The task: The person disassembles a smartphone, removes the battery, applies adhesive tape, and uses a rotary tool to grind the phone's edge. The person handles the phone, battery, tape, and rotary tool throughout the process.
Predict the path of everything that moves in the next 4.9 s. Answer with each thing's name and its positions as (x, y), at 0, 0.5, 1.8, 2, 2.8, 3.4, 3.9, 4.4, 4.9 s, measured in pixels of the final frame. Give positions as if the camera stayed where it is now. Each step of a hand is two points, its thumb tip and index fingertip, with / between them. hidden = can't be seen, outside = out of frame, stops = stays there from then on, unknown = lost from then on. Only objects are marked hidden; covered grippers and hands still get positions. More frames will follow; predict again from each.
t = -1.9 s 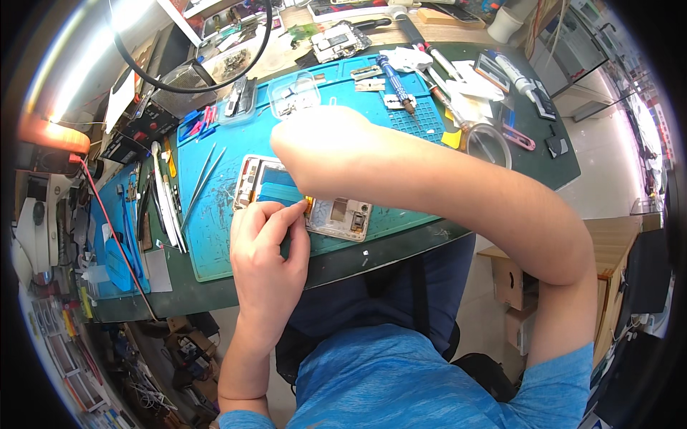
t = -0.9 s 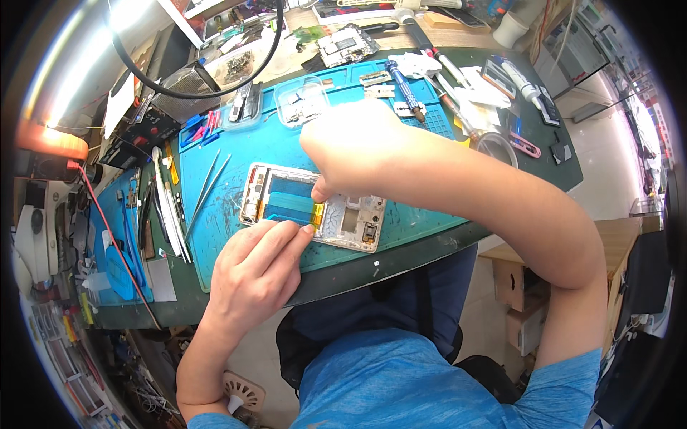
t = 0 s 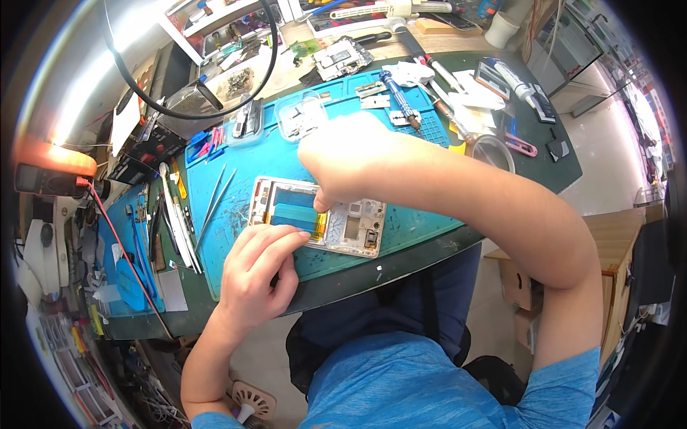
opened smartphone: (317, 218) (315, 217) (315, 218) (314, 217) (316, 215) (315, 213) (270, 230) (341, 197) (311, 206)
thin metal scalpel: hidden hidden hidden hidden hidden (384, 152) (461, 129) (431, 152) (424, 155)
left hand: (284, 258)/(303, 233) (285, 258)/(309, 215) (271, 257)/(296, 210) (272, 258)/(300, 213) (264, 250)/(279, 211) (291, 244)/(304, 173) (249, 234)/(299, 203) (313, 216)/(327, 197) (193, 294)/(183, 278)
right hand: (327, 211)/(336, 176) (319, 199)/(328, 176) (323, 202)/(331, 174) (323, 203)/(332, 173) (315, 179)/(334, 161) (410, 177)/(404, 153) (456, 162)/(461, 144) (448, 161)/(445, 141) (475, 173)/(472, 157)

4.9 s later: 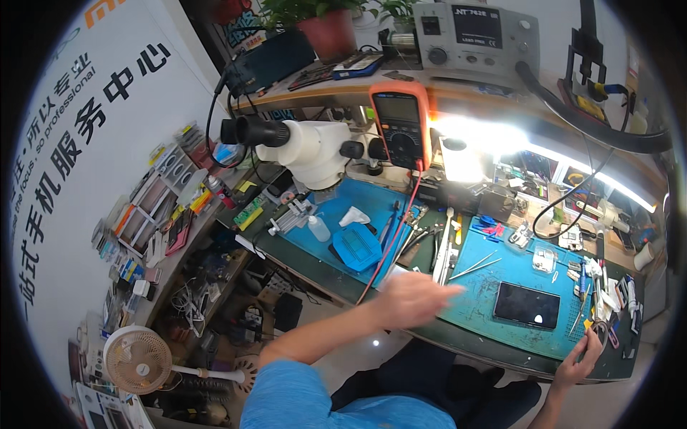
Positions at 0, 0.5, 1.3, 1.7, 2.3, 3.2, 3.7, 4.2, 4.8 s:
dark green rotary tool: hidden (292, 200) (318, 308) (273, 313) (287, 287) (294, 275) stops
thin needle bit: hidden hidden hidden hidden (274, 266) (285, 249) stops
small metal collet nut: hidden hidden (330, 286) (270, 294) (277, 280) (289, 261) stops
left hand: (437, 298)/(450, 286) (288, 212)/(280, 214) (305, 330)/(306, 312) (261, 290)/(283, 299) (273, 271)/(288, 281) (283, 263)/(300, 240) (283, 258)/(302, 237) (283, 259)/(303, 237) (286, 258)/(304, 242)
right hand: (585, 340)/(590, 330) (571, 352)/(578, 341) (308, 303)/(311, 295) (273, 301)/(265, 314) (279, 288)/(294, 284) (284, 278)/(299, 278) (283, 276)/(298, 280) stops

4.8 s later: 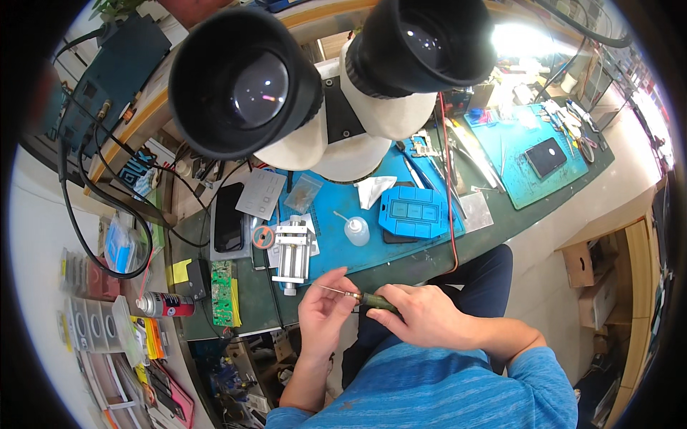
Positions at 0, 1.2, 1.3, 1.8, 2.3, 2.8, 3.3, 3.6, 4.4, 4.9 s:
dark green rotary tool: (381, 304) (379, 299) (383, 300) (419, 296) (438, 283) (446, 281) (442, 299) (401, 294) (450, 298) (439, 297)
thin needle bit: (333, 290) (322, 284) (296, 277) hidden hidden hidden hidden hidden hidden hidden
small metal collet nut: (355, 296) (329, 284) (301, 278) hidden hidden hidden hidden hidden hidden hidden
left hand: (354, 300)/(344, 265) (333, 286)/(331, 277) (304, 277)/(303, 265) (263, 153)/(260, 149) (273, 159)/(275, 153) (280, 136)/(282, 132) (302, 217)/(303, 216) (358, 304)/(358, 297) (279, 152)/(277, 151) (255, 211)/(265, 200)
right hand: (371, 318)/(389, 306) (370, 313)/(388, 301) (373, 312)/(389, 299) (406, 308)/(414, 294) (425, 294)/(432, 280) (434, 290)/(439, 280) (411, 314)/(404, 295) (374, 309)/(365, 294) (424, 297)/(420, 286) (414, 309)/(406, 292)

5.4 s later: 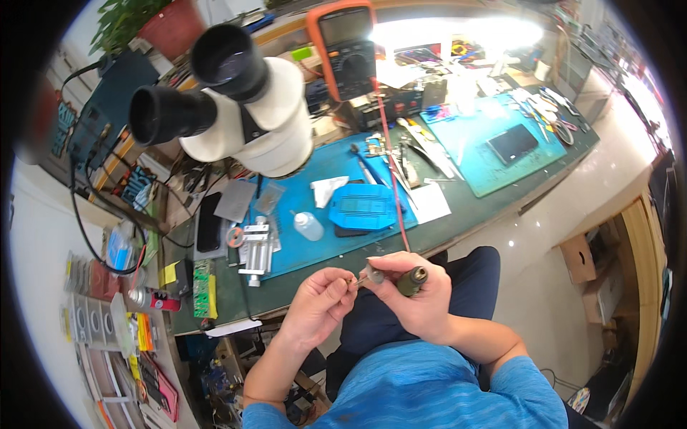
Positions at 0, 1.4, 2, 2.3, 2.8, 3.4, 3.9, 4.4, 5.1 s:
dark green rotary tool: (411, 282) (423, 285) (431, 274) (438, 271) (441, 278) (436, 273) (437, 274) (429, 279) (431, 284)
gray grinding wheel bit: (375, 273) (396, 269) (406, 257) (413, 258) (414, 265) (411, 261) (410, 262) (401, 271) (402, 273)
left hand: (337, 281)/(347, 276) (369, 274)/(378, 268) (381, 276)/(393, 260) (381, 280)/(390, 268) (380, 277)/(388, 263) (372, 269)/(385, 260) (387, 277)/(389, 265) (386, 277)/(387, 268) (388, 281)/(389, 273)
right hand: (372, 282)/(370, 259) (394, 274)/(398, 259) (404, 262)/(408, 251) (407, 265)/(413, 251) (408, 272)/(415, 258) (407, 269)/(410, 253) (407, 271)/(409, 256) (404, 276)/(405, 264) (403, 278)/(408, 266)

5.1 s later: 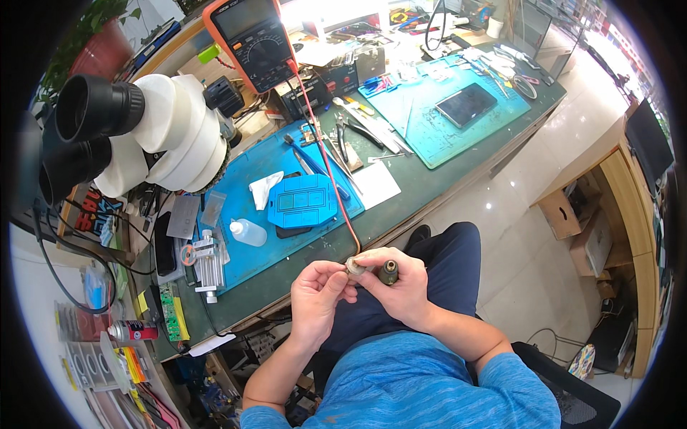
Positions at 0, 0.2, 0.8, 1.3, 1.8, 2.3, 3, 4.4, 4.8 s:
dark green rotary tool: (388, 273) (398, 256) (396, 261) (383, 266) (357, 278) (362, 280) (379, 289) (398, 300) (398, 314)
gray grinding wheel bit: (354, 266) (366, 250) (364, 253) (335, 257) (306, 254) (327, 262) (350, 273) (379, 269) (372, 275)
small metal collet nut: hidden hidden hidden hidden (322, 262) (340, 270) (363, 282) (388, 281) (380, 288)
left hand: (340, 277)/(342, 267) (345, 274)/(345, 262) (342, 270)/(343, 259) (337, 268)/(335, 244) (307, 260)/(309, 237) (340, 274)/(324, 232) (366, 285)/(322, 215) (384, 289)/(367, 225) (385, 293)/(364, 223)
right hand: (356, 271)/(358, 258) (364, 258)/(366, 245) (362, 260)/(365, 249) (357, 273)/(357, 250) (341, 290)/(350, 275) (346, 294)/(347, 271) (366, 305)/(360, 280) (394, 296)/(376, 296) (392, 302)/(378, 308)

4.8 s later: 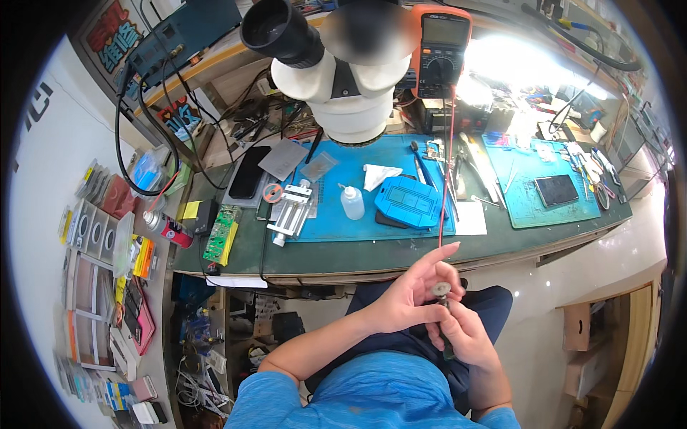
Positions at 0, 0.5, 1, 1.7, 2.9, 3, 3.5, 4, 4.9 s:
dark green rotary tool: (445, 330) (446, 330) (446, 328) (443, 333) (534, 289) (537, 289) (548, 279) (546, 283) (595, 280)
gray grinding wheel bit: (441, 289) (440, 289) (434, 286) (431, 289) (545, 246) (549, 247) (559, 243) (557, 246) (609, 239)
small metal collet nut: (442, 301) (442, 304) (439, 301) (437, 305) (543, 257) (547, 258) (557, 253) (555, 257) (605, 249)
left hand: (450, 306)/(455, 244) (443, 305)/(447, 243) (436, 296)/(440, 245) (433, 298)/(444, 301) (327, 102)/(316, 104) (327, 97)/(316, 101) (316, 89)/(312, 90) (312, 93)/(310, 98) (258, 95)/(252, 94)
right hand: (445, 318)/(427, 319) (441, 314)/(423, 319) (445, 314)/(421, 320) (440, 317)/(419, 325) (538, 283)/(529, 266) (542, 278)/(533, 265) (552, 272)/(544, 260) (550, 275)/(541, 266) (592, 282)/(595, 267)

